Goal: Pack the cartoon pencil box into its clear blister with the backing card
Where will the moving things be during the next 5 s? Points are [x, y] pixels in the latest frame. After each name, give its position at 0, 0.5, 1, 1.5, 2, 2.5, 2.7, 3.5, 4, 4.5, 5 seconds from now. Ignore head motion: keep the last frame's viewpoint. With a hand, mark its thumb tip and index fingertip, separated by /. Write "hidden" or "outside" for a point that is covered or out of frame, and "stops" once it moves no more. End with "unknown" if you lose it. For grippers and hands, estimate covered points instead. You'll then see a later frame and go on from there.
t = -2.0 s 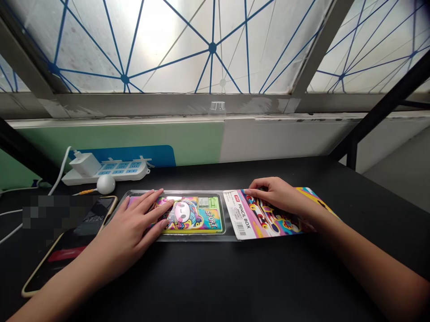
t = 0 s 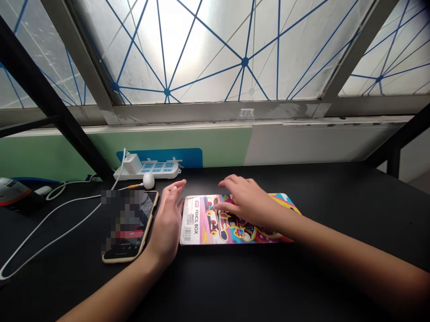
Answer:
cartoon pencil box: hidden hidden [230, 201] [230, 213] [230, 213] [233, 211] [234, 208] hidden hidden hidden hidden
clear plastic blister: hidden hidden [232, 204] [231, 216] [233, 214] [234, 210] [235, 208] hidden hidden hidden hidden
colorful cartoon backing card: [239, 219] [241, 220] [237, 211] [236, 232] [235, 227] [236, 191] [235, 199] [230, 208] [230, 207] [239, 207] [248, 205]
left hand: [175, 186]/[185, 183] [189, 194]/[187, 187] [164, 179]/[189, 195] [212, 229]/[211, 204] [208, 225]/[217, 197] [206, 208]/[203, 182] [204, 213]/[208, 197] [217, 227]/[217, 198] [213, 220]/[205, 193] stops
right hand: [215, 204]/[219, 189] [273, 205]/[274, 202] [283, 205]/[301, 206] [277, 241]/[279, 230] [272, 203]/[267, 185] [281, 215]/[283, 190] [277, 214]/[286, 200] [267, 230]/[253, 207] [261, 243]/[245, 210] [269, 233]/[261, 212] [236, 248]/[221, 207]

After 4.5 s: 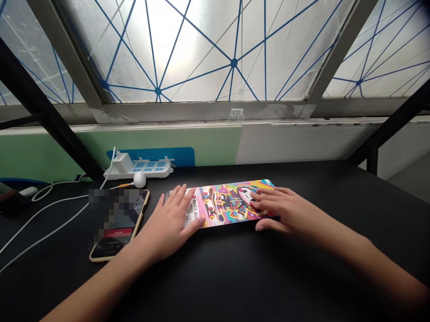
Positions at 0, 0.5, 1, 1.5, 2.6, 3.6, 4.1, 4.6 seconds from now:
cartoon pencil box: hidden hidden [214, 206] [201, 203] [206, 195] [214, 198] [213, 198] [210, 196]
clear plastic blister: hidden hidden [209, 211] [199, 209] [208, 204] [216, 211] stops
colorful cartoon backing card: [228, 204] [237, 202] [268, 199] [266, 200] [248, 253] [224, 245] stops
left hand: [201, 217]/[194, 191] [201, 218]/[194, 190] [198, 212]/[195, 194] [218, 213]/[209, 191] [204, 196]/[207, 186] [198, 195]/[198, 190] [198, 196]/[198, 188] [198, 194]/[191, 179]
right hand: [255, 228]/[249, 209] [223, 243]/[210, 204] [248, 226]/[242, 202] [234, 216]/[221, 198] [204, 299]/[189, 266] [231, 192]/[233, 185] [228, 199]/[230, 187] [229, 200]/[234, 184]

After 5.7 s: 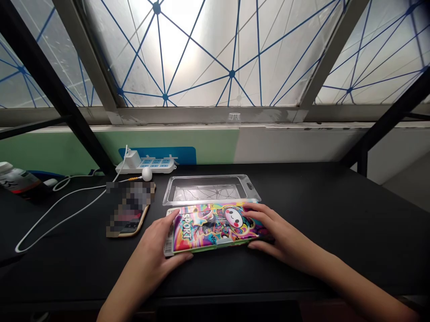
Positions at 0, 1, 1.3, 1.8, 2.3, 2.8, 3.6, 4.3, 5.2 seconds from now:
cartoon pencil box: [216, 226] [224, 231] [222, 225] [218, 227] [218, 229] [213, 230] [216, 231] [217, 225] [211, 185]
left hand: [185, 247]/[180, 211] [185, 246]/[173, 204] [181, 237]/[180, 214] [179, 232]/[180, 221] [183, 240]/[171, 204] [183, 245]/[169, 205] [178, 236]/[175, 211] [179, 240]/[166, 203] [190, 191]/[183, 179]
right hand: [252, 243]/[242, 215] [272, 217]/[260, 207] [260, 244]/[252, 212] [249, 209]/[251, 215] [239, 212]/[243, 209] [206, 220]/[214, 213] [261, 280]/[245, 226] [258, 237]/[256, 209] [242, 190]/[237, 182]

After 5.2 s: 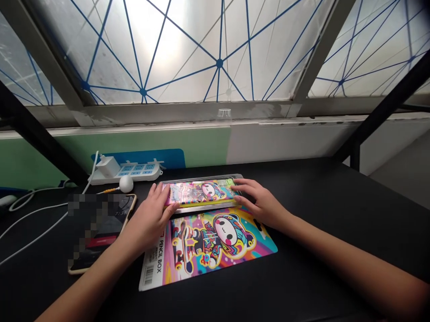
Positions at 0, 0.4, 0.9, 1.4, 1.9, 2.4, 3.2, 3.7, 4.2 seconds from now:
cartoon pencil box: [200, 193] [200, 194] [192, 193] [191, 193] [191, 202] [190, 203] [189, 203] [198, 218] [207, 214]
clear plastic blister: [202, 196] [202, 196] [194, 195] [193, 194] [192, 205] [191, 206] [190, 205] [199, 218] [209, 215]
colorful cartoon backing card: [208, 245] [208, 245] [215, 244] [229, 256] [270, 210] [270, 213] [282, 205] [264, 216] [274, 212]
left hand: [175, 203]/[168, 187] [193, 207]/[189, 184] [191, 207]/[186, 188] [189, 205]/[186, 187] [190, 207]/[186, 201] [189, 206]/[187, 192] [191, 207]/[188, 193] [210, 232]/[206, 198] [165, 184]/[172, 172]
right hand: [236, 198]/[229, 188] [229, 226]/[223, 217] [220, 252]/[213, 224] [222, 226]/[231, 225] [254, 189]/[268, 199] [246, 191]/[251, 200] [256, 184]/[260, 189] [244, 191]/[250, 199] [251, 198]/[254, 192]

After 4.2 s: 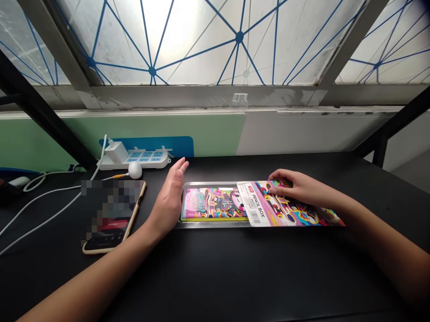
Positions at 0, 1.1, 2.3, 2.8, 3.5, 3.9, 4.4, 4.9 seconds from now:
cartoon pencil box: [222, 203] hidden [219, 200] [220, 198] [219, 196] [219, 198] [223, 193] hidden
clear plastic blister: [223, 205] hidden [221, 204] [222, 200] [221, 197] [221, 198] [225, 193] hidden
colorful cartoon backing card: [290, 206] [231, 202] [224, 222] [223, 219] [222, 176] [222, 176] [225, 182] [221, 198]
left hand: [178, 170]/[184, 158] [206, 200]/[203, 182] [211, 214]/[205, 186] [206, 214]/[207, 181] [210, 203]/[201, 167] [208, 205]/[197, 169] [206, 202]/[198, 177] [216, 212]/[201, 205]
right hand: [267, 189]/[268, 184] [245, 185]/[248, 181] [242, 225]/[227, 205] [244, 219]/[236, 179] [245, 212]/[240, 179] [243, 213]/[246, 180] [245, 204]/[248, 181] [246, 208]/[235, 198]

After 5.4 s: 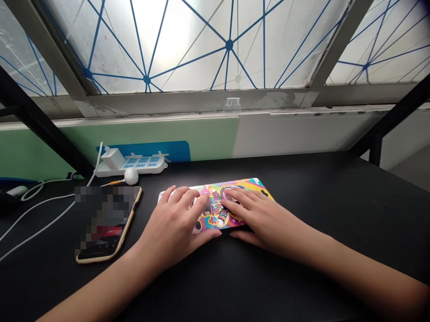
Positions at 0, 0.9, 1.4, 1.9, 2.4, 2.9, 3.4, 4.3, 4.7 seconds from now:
cartoon pencil box: hidden hidden [204, 205] [201, 202] [199, 201] [202, 197] [199, 193] stops
clear plastic blister: hidden hidden [204, 207] [201, 205] [201, 204] [205, 198] [203, 194] [201, 205] [200, 213]
colorful cartoon backing card: [218, 206] [233, 204] [273, 201] [273, 203] [327, 214] [250, 275] [221, 259] stops
left hand: [216, 228]/[208, 200] [216, 228]/[204, 187] [207, 211]/[202, 188] [201, 204]/[190, 198] [197, 203]/[188, 199] [199, 197]/[195, 191] [199, 201]/[193, 184] [195, 200]/[190, 181] [184, 201]/[180, 185]
right hand: [234, 228]/[221, 203] [243, 236]/[239, 207] [242, 220]/[225, 199] [236, 216]/[223, 198] [293, 208]/[273, 193] outside/[186, 271] [206, 218]/[198, 216] [216, 201]/[219, 183] [221, 195]/[220, 182]

